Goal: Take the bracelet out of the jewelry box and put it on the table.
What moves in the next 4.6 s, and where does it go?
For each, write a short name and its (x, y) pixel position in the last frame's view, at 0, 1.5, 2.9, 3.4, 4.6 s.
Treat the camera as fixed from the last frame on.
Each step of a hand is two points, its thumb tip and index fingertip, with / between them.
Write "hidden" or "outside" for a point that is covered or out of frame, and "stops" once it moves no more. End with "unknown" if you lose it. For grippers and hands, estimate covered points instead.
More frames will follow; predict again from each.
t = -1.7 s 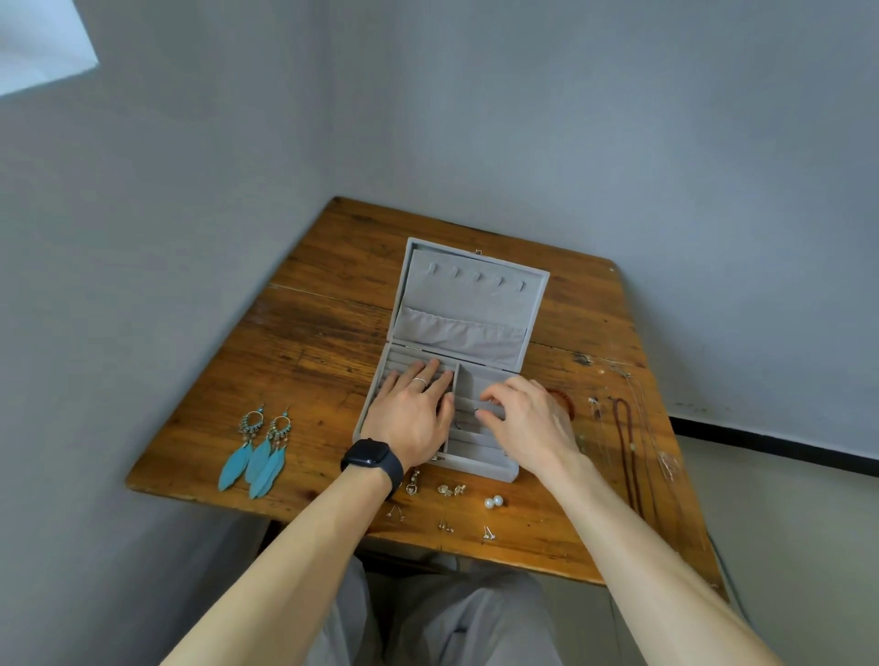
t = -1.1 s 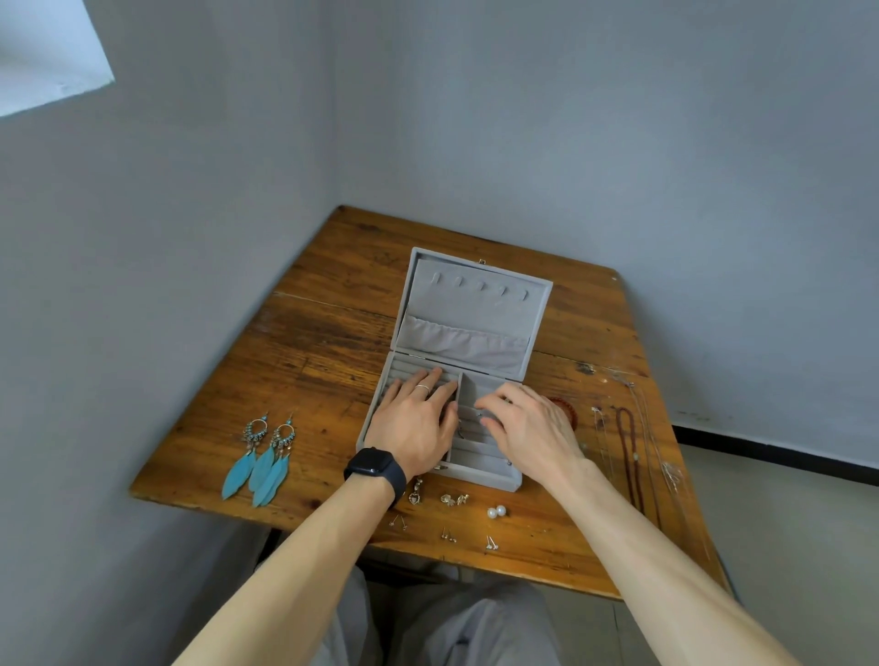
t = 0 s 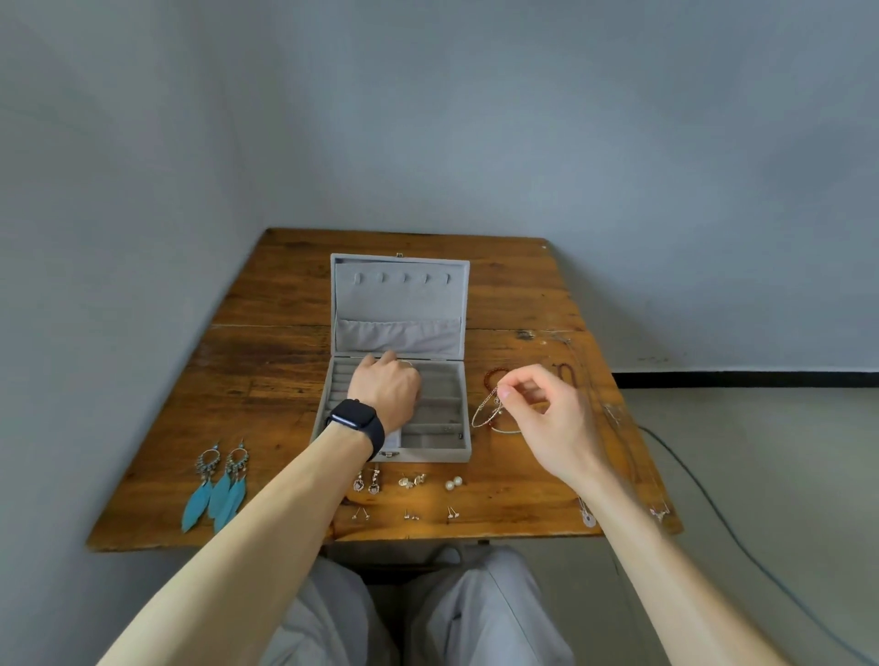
thin silver bangle: (488, 408) (517, 456) stops
fine chain bracelet: hidden (460, 413) (517, 476) (527, 514) (525, 513)
left hand: (409, 388)/(410, 388) (463, 384)/(477, 385) (498, 451)/(512, 454) (501, 481)/(506, 481) (499, 539)/(503, 519)
right hand: (505, 388)/(500, 388) (541, 442)/(540, 438) (535, 468)/(527, 471) (554, 500)/(553, 499) (556, 549)/(549, 519)

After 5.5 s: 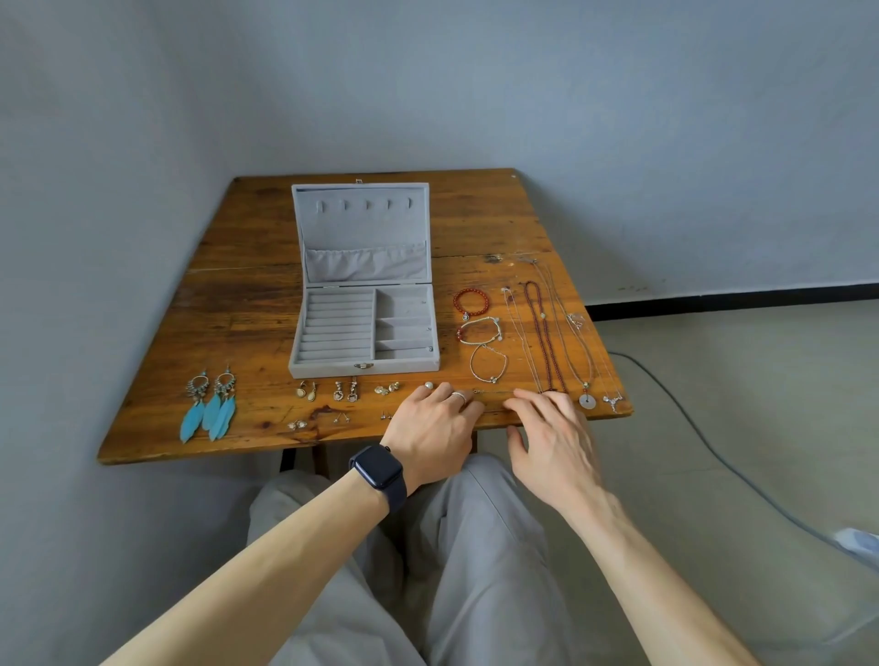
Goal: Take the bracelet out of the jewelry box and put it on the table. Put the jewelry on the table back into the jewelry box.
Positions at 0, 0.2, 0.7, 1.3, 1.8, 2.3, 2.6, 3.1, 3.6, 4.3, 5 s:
red bead bracelet: (471, 301) (471, 301) (471, 301) (471, 301) (486, 290) (531, 335) (543, 357) (520, 361) (500, 353) (381, 292) (392, 305)
silver beaded bracelet: (479, 331) (479, 331) (479, 331) (479, 331) (479, 331) (479, 329) (483, 320) (409, 301) (405, 301) (382, 300) (382, 300)
left hand: (473, 420)/(478, 398) (472, 420)/(477, 400) (421, 390)/(428, 362) (365, 312)/(370, 292) (366, 322)/(370, 305) (471, 318)/(458, 316) (471, 295)/(464, 300) (385, 283)/(381, 290) (380, 297)/(378, 292) (354, 329)/(353, 300) (351, 331)/(347, 299)
right hand: (516, 433)/(511, 406) (520, 432)/(513, 407) (498, 418)/(493, 398) (459, 308)/(456, 296) (477, 282)/(474, 286) (547, 331)/(542, 330) (557, 357)/(553, 355) (531, 361)/(527, 359) (510, 353)/(507, 352) (396, 278)/(393, 282) (439, 298)/(438, 293)

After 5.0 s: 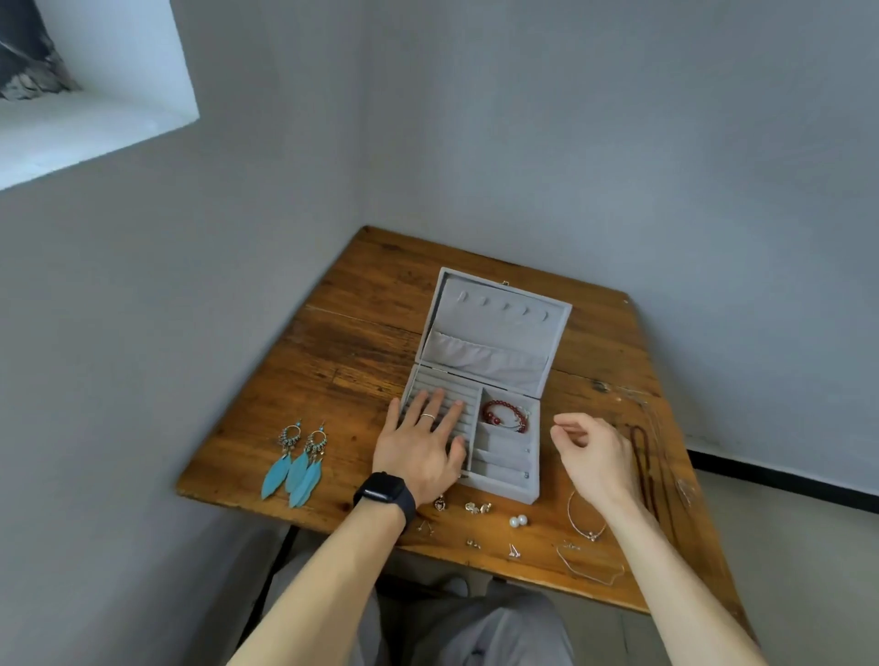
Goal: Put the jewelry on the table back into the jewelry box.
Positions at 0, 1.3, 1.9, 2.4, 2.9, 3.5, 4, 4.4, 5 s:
thin silver bangle: (586, 514) (554, 414) (508, 411) (505, 411) (499, 442) (500, 440) (504, 447) stops
left hand: (460, 433)/(459, 393) (467, 435)/(465, 394) (463, 432)/(462, 391) (463, 433)/(462, 393) (463, 432)/(461, 394) (462, 434)/(461, 393) (463, 433)/(461, 393) (463, 435)/(460, 396) (523, 517)/(509, 497)
right hand: (557, 426)/(555, 418) (561, 400)/(553, 391) (532, 405)/(526, 400) (521, 393)/(515, 388) (518, 422)/(511, 416) (523, 434)/(515, 429) (537, 450)/(532, 436) (534, 472)/(530, 449) (526, 533)/(528, 512)

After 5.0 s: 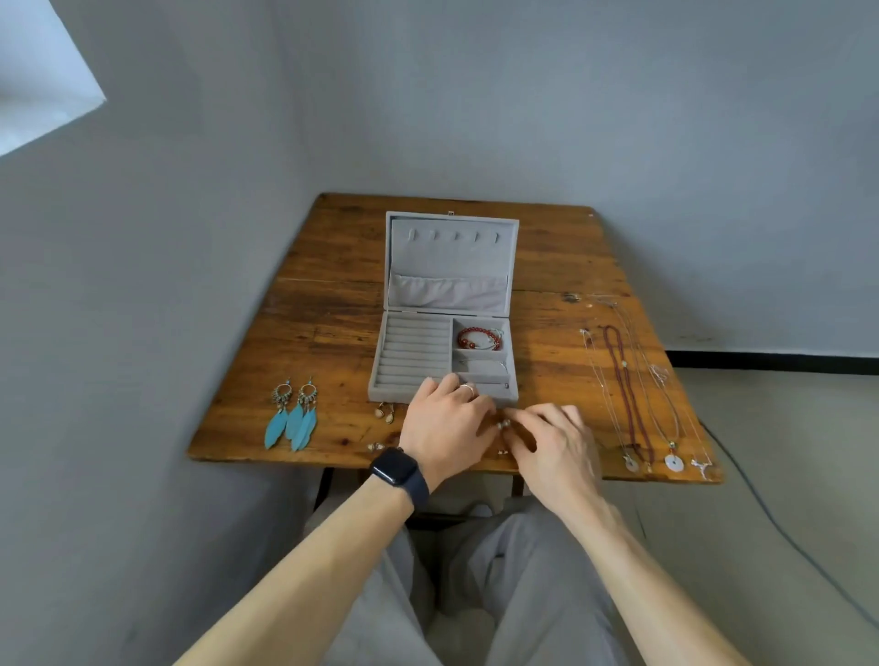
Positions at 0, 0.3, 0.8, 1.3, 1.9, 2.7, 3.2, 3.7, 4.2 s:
pearl stud earring: (505, 423) (504, 425) (486, 377) (453, 318) (441, 332) (445, 351) stops
pearl stud earring: (498, 426) (497, 425) (404, 359) (410, 342) (411, 343) (423, 346) (438, 348) (447, 351) (446, 352)
left hand: (501, 419)/(489, 406) (505, 412)/(494, 411) (402, 358)/(406, 357) (407, 338)/(405, 335) (407, 341)/(403, 338) (420, 339)/(422, 330) (431, 339)/(439, 338) (431, 337)/(439, 339) (440, 341)/(445, 337)
right hand: (510, 434)/(510, 416) (512, 432)/(511, 425) (484, 382)/(485, 374) (456, 321)/(454, 315) (444, 330)/(438, 325) (446, 354)/(441, 336) (517, 419)/(514, 406) (515, 451)/(513, 431) (479, 424)/(474, 403)

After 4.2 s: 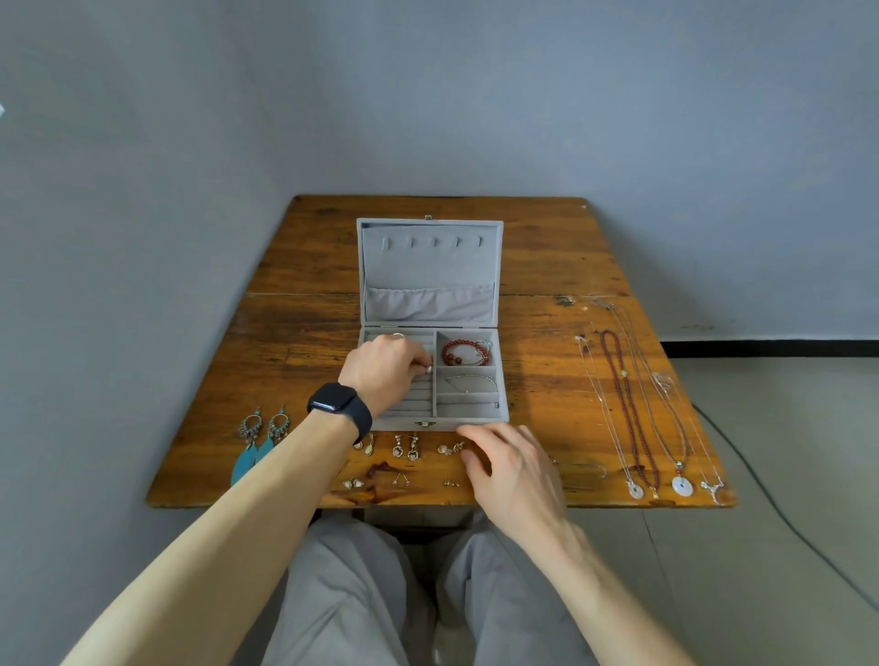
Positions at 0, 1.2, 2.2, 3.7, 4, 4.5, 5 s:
ornate pearl earring: (457, 448) (494, 459) (405, 372) stops
ornate pearl earring: (444, 449) (432, 418) (297, 396) (397, 367) stops
left hand: (421, 358)/(428, 353) (425, 415)/(429, 410) (286, 396)/(292, 390) (397, 352)/(398, 355) (395, 354)/(397, 348) (392, 363)/(397, 353) (388, 361)/(397, 344)
right hand: (466, 452)/(461, 427) (499, 463)/(501, 446) (401, 364)/(404, 361) (454, 432)/(460, 413) (436, 385)/(441, 368) (407, 363)/(409, 353) (409, 362)/(412, 348)

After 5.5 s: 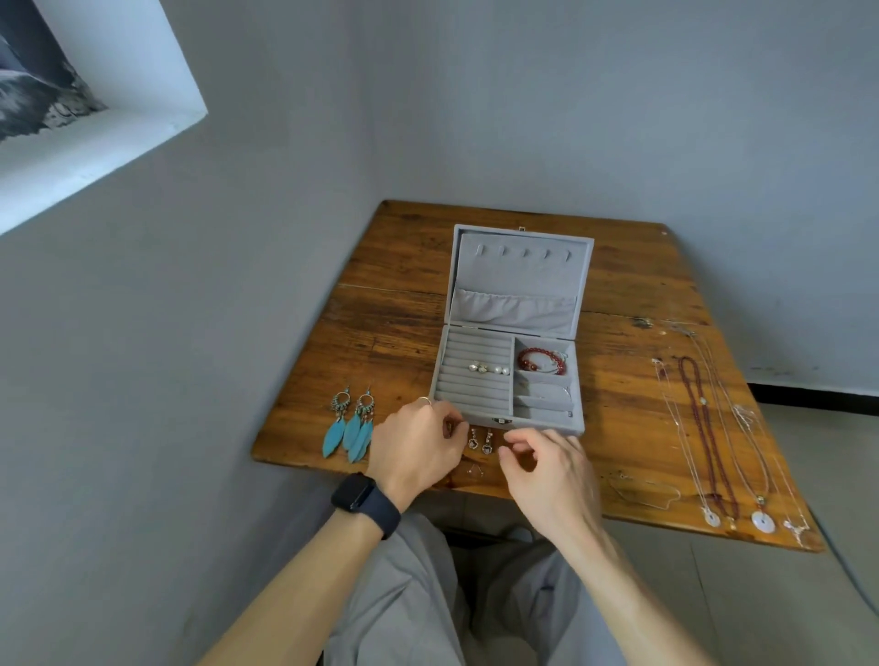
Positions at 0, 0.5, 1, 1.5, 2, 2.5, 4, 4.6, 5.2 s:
silver ring drop earring: (488, 444) (489, 436) (502, 433) (510, 352) stops
silver ring drop earring: (472, 439) (472, 439) (477, 434) (456, 381) (443, 385) (444, 382) (497, 351) stops
left hand: (467, 415)/(461, 414) (471, 416)/(463, 419) (475, 417)/(472, 419) (457, 373)/(453, 373) (440, 374)/(436, 377) (441, 368)/(436, 370) (495, 333)/(485, 330) (474, 327)/(475, 329) (430, 420)/(426, 413)
right hand: (503, 445)/(506, 433) (489, 430)/(495, 422) (510, 426)/(509, 425) (514, 343)/(515, 349) (509, 336)/(510, 338) (497, 336)/(505, 336) (549, 397)/(559, 379) (548, 398)/(555, 378) (452, 431)/(460, 423)

